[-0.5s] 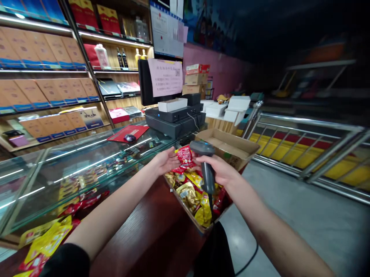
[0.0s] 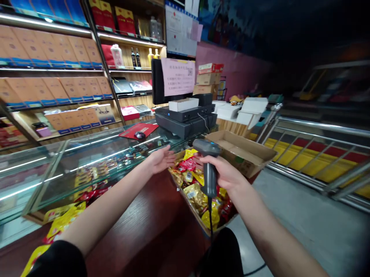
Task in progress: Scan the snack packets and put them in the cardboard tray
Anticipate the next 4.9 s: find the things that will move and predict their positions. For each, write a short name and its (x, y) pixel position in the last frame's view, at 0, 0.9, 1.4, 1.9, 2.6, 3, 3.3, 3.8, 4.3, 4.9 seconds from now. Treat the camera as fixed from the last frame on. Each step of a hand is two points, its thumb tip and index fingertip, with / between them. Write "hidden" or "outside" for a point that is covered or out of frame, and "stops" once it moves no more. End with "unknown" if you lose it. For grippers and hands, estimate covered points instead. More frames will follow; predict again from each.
handheld barcode scanner: (208, 162) (96, 214) (140, 199) (153, 196) (149, 205) (150, 205) (150, 206) (147, 198) (147, 193) (163, 181)
yellow snack packet: hidden hidden (125, 197) (142, 188) (141, 165) (142, 166) (142, 168) (141, 166) (140, 165) (149, 175)
bunch of red and yellow snack packets: (64, 222) (81, 223) (123, 216) (137, 209) (138, 203) stops
left hand: (170, 146)/(175, 153) (78, 220)/(73, 212) (126, 204)/(121, 194) (142, 195)/(138, 189) (140, 165)/(136, 164) (141, 166)/(136, 166) (142, 167)/(137, 167) (141, 166)/(136, 167) (140, 165)/(133, 166) (143, 169)/(146, 171)
right hand: (199, 160)/(197, 155) (86, 215)/(85, 214) (132, 198)/(131, 195) (146, 197)/(145, 193) (139, 205)/(142, 211) (140, 206)/(143, 212) (140, 207)/(144, 212) (139, 198)/(142, 203) (138, 195)/(142, 198) (157, 177)/(156, 172)

